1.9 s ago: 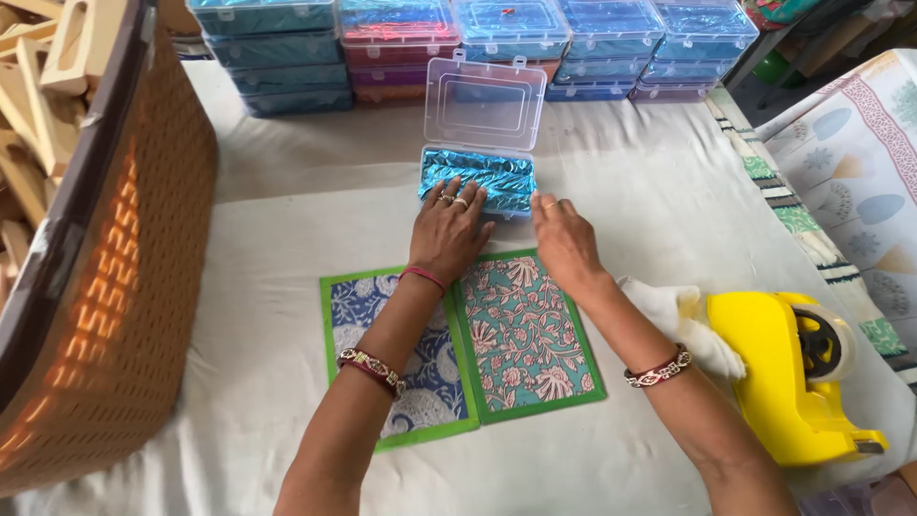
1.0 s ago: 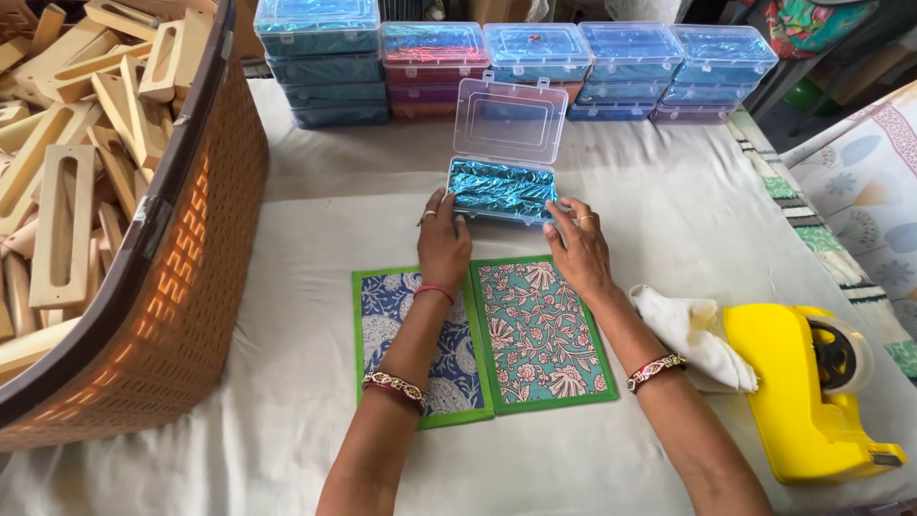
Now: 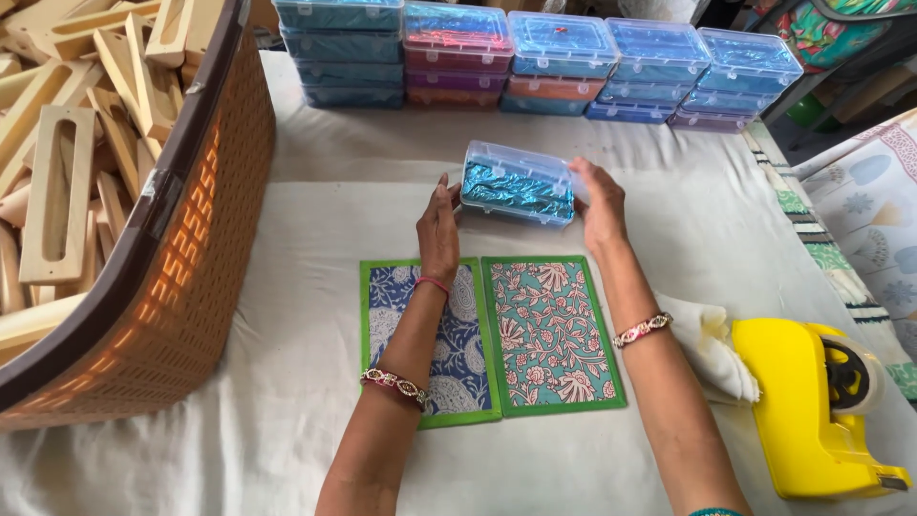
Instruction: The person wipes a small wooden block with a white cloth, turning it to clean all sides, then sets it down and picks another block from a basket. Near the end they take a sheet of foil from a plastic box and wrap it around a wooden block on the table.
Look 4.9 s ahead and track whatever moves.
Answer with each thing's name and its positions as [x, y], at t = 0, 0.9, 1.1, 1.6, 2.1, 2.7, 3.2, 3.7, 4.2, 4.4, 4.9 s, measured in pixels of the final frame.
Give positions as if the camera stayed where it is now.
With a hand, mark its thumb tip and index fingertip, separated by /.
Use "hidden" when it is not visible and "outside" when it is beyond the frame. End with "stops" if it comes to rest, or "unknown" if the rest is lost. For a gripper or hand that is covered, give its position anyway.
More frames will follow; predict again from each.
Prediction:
clear plastic box with blue foil: [517, 188] [518, 189] [517, 188] [515, 184] [515, 187] [499, 174] [486, 185] stops
left hand: [439, 187]/[445, 175] [472, 194]/[459, 201] [472, 194]/[461, 201] [471, 188]/[467, 174] [463, 183]/[449, 177] [453, 188]/[437, 183] [455, 201]/[440, 192] [448, 198]/[445, 197] [443, 191]/[440, 193] [434, 184]/[443, 194] [438, 193]/[445, 193]
right hand: [598, 164]/[576, 168] [553, 200]/[561, 178] [554, 202]/[572, 175] [565, 189]/[569, 186] [570, 184]/[571, 191] [554, 187]/[555, 164] [539, 190]/[531, 170] [538, 193]/[531, 175] [529, 212]/[535, 169] [542, 192]/[534, 169] [542, 190]/[532, 195]

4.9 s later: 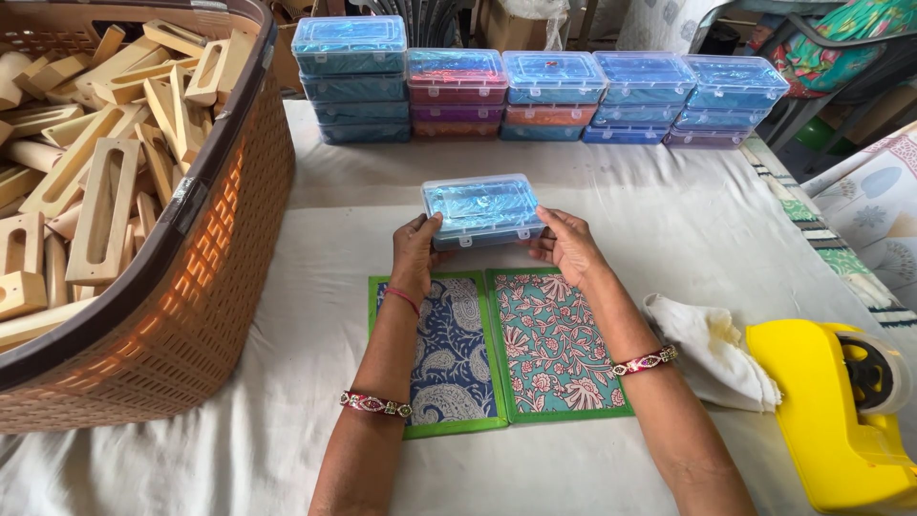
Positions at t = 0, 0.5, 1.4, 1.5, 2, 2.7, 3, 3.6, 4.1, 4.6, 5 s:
clear plastic box with blue foil: [483, 211] [482, 207] [483, 204] [485, 204] [508, 116] [485, 51] [477, 52] [473, 48] stops
left hand: [439, 214]/[446, 215] [449, 217]/[440, 206] [445, 210]/[427, 206] [428, 203]/[439, 205] [430, 213]/[442, 214] [444, 211]/[453, 214] stops
right hand: [538, 209]/[530, 215] [534, 215]/[529, 210] [533, 215]/[525, 212] [533, 214]/[527, 210] [553, 127]/[550, 125] [525, 41]/[522, 48] [522, 38]/[520, 43] [509, 53]/[503, 27] [447, 80]/[435, 46] [440, 86]/[432, 37] [449, 81]/[443, 28]

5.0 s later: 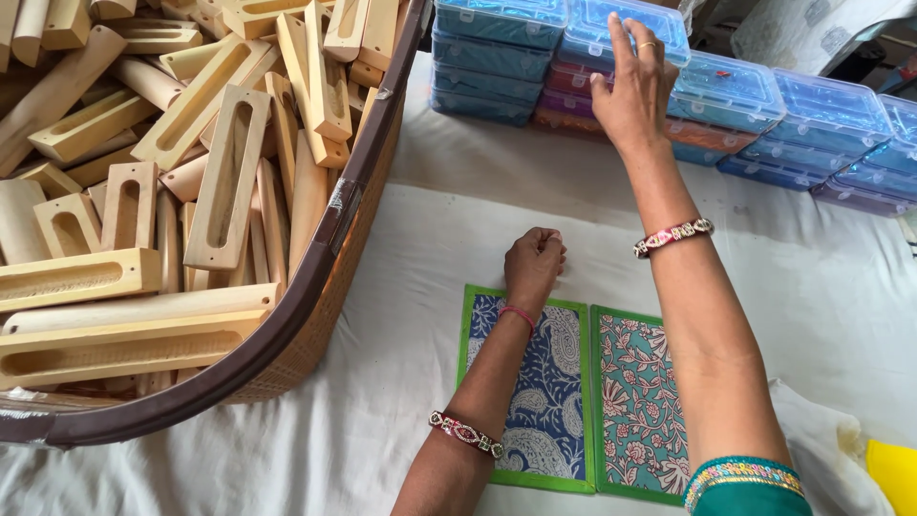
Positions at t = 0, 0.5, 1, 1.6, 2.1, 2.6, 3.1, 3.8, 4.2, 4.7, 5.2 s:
white cloth: [817, 441] [817, 441] [782, 437] [753, 379] [699, 317] [703, 320] [713, 333] [705, 330] [707, 326] [703, 322] [699, 321]
slotted wooden block: hidden hidden hidden hidden hidden hidden outside outside [131, 156] [153, 153] [35, 64]
left hand: [557, 235]/[562, 238] [553, 232]/[558, 240] [591, 371]/[591, 318] outside/[492, 509] [125, 477]/[151, 387] outside [111, 26]/outside [61, 69]/outside [110, 194]/[161, 141] [106, 134]/[91, 144] outside
right hand: [593, 81]/[612, 19] [603, 326]/[598, 298] [775, 494]/[799, 439] [802, 451]/[795, 413] [705, 372]/[704, 336] [710, 372]/[710, 338] [714, 371]/[717, 338] [706, 365]/[714, 332] [714, 370]/[720, 335] [708, 366]/[713, 334] [707, 367]/[711, 332]

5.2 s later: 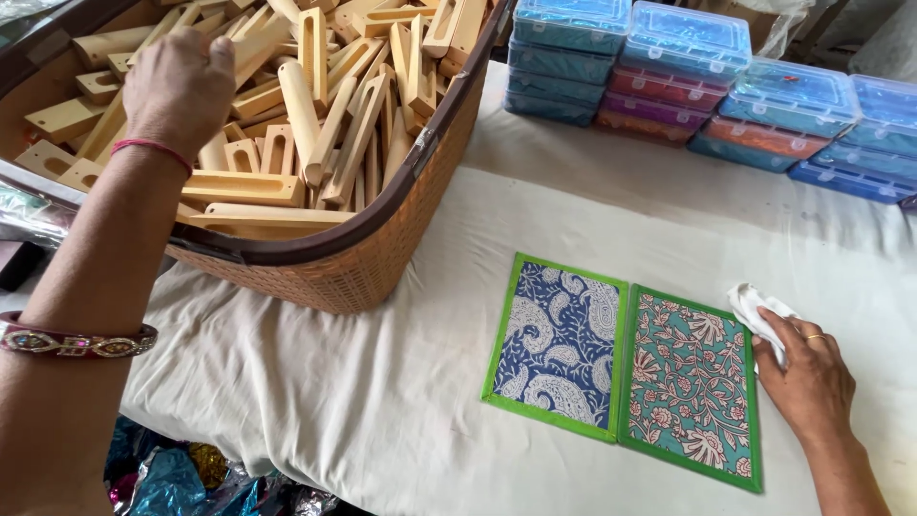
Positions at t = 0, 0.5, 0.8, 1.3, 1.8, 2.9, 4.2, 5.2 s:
white cloth: [761, 315] [762, 314] [759, 313] [767, 316] [766, 318] [841, 305] [596, 365] [594, 378]
slotted wooden block: [252, 52] [234, 36] [262, 26] [324, 26] hidden [648, 279] [615, 318] [622, 315]
left hand: [231, 43]/[215, 53] [217, 67]/[204, 63] [276, 67]/[247, 82] [314, 77]/[286, 40] unknown
right hand: [756, 345]/[763, 312] [757, 344]/[763, 311] [756, 343]/[762, 312] [760, 345]/[768, 315] [764, 345]/[771, 314] [841, 336]/[854, 308] [606, 374]/[600, 347] [597, 383]/[598, 369]

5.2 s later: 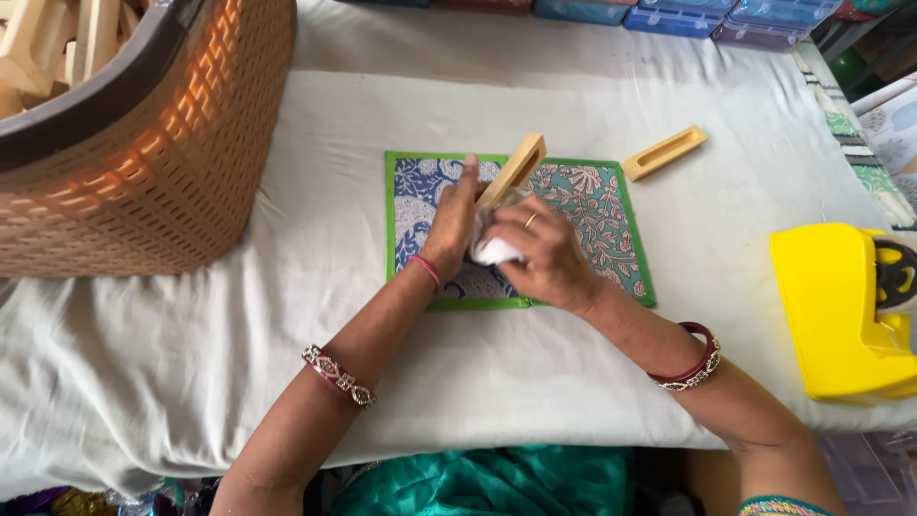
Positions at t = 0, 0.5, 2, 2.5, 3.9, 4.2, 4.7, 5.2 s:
white cloth: [494, 242] [544, 184] [570, 167] [553, 181] [501, 200] [521, 173] [501, 201] [560, 198]
slotted wooden block: [507, 179] [509, 192] [520, 192] [513, 187] [489, 165] [503, 185] [507, 162] [534, 192]
left hand: [474, 161]/[500, 199] [493, 169]/[501, 213] [493, 172]/[514, 197] [496, 178]/[508, 209] [470, 170]/[492, 186] [477, 164]/[498, 207] [465, 157]/[503, 191] [540, 223]/[518, 186]
right hand: [498, 247]/[495, 231] [540, 196]/[532, 184] [572, 168]/[566, 150] [555, 191]/[542, 162] [512, 225]/[505, 197] [511, 207]/[516, 165] [496, 237]/[491, 205] [551, 171]/[563, 169]

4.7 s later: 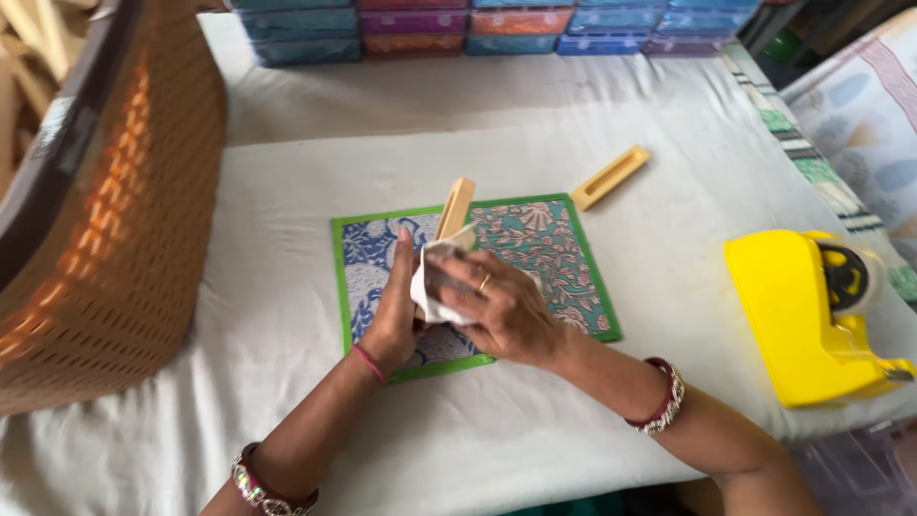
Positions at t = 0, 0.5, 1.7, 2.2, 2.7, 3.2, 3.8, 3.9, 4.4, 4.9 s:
white cloth: [444, 280] [507, 262] [478, 255] [526, 240] [446, 284] [491, 259] [512, 236] [524, 231] [507, 249] [464, 283]
slotted wooden block: [449, 232] [480, 259] [465, 254] [469, 256] [430, 222] [466, 245] [472, 248] [480, 244] [472, 243] [465, 227]
left hand: [402, 238]/[450, 258] [489, 292]/[464, 252] [431, 240]/[460, 282] [460, 264]/[472, 281] [415, 237]/[440, 261] [438, 249]/[449, 243] [440, 249]/[459, 253] [444, 250]/[466, 267] [443, 252]/[465, 252] [422, 244]/[451, 265]
right hand: [446, 315]/[433, 287] [494, 237]/[507, 230] [486, 269]/[471, 245] [532, 212]/[527, 193] [455, 302]/[439, 288] [494, 248]/[478, 227] [503, 233]/[496, 204] [519, 217]/[514, 186] [499, 224]/[504, 207] [469, 288]/[456, 268]

